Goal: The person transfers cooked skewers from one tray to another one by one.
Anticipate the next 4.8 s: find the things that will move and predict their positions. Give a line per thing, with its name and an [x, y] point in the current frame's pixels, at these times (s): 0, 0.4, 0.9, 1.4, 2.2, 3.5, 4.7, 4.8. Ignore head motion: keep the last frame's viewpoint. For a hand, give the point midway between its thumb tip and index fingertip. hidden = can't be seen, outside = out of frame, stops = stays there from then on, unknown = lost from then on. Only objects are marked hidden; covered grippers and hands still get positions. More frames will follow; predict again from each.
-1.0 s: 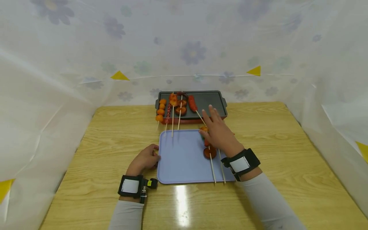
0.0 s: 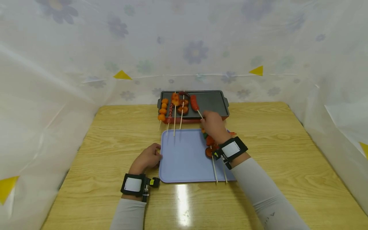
red sausage skewer: [194, 104] [198, 106] [199, 106] [198, 107] [197, 107] [200, 104] [204, 116] [203, 117]
right hand: [203, 120] [206, 124] [203, 125] [203, 125] [201, 127] [203, 127] [208, 143] [207, 144]

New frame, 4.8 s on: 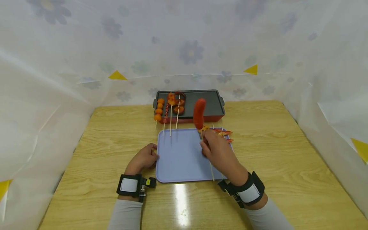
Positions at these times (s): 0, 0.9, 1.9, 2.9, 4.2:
red sausage skewer: [198, 116] [196, 127] [196, 138] [196, 141] [196, 137]
right hand: [203, 143] [199, 151] [203, 160] [204, 158] [197, 129]

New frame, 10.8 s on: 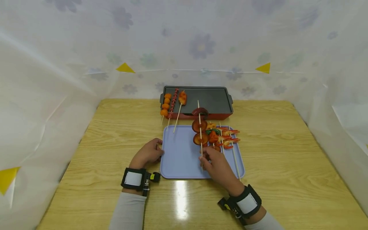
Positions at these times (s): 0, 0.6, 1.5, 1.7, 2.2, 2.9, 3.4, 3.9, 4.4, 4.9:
brown mushroom skewer: [201, 139] [200, 145] [196, 147] [196, 148] [194, 149] stops
right hand: [201, 157] [201, 164] [199, 166] [199, 166] [198, 167] [195, 162] [196, 163] [195, 163] [198, 152] [204, 138]

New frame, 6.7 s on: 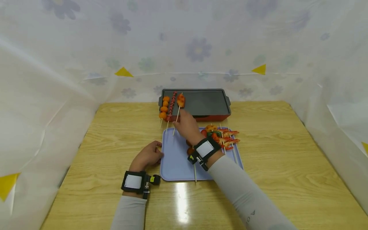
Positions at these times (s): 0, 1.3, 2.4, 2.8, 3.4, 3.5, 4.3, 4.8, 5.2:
orange chicken wing skewer: [181, 101] [185, 99] [194, 99] [198, 100] [197, 107] [198, 108] [195, 113] [191, 113] [188, 116]
right hand: [178, 117] [183, 123] [194, 133] [197, 136] [198, 143] [198, 144] [193, 150] [191, 148] [189, 149]

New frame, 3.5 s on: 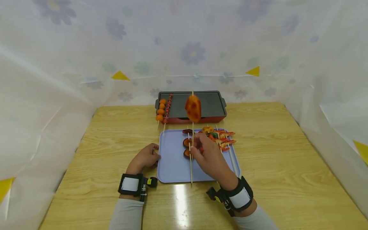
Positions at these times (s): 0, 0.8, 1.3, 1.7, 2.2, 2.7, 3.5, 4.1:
orange chicken wing skewer: [193, 110] [191, 115] [187, 114] [184, 118] [182, 126] [179, 132] [178, 135] [178, 135]
right hand: [194, 145] [189, 151] [188, 150] [186, 151] [185, 158] [184, 161] [183, 164] [177, 156]

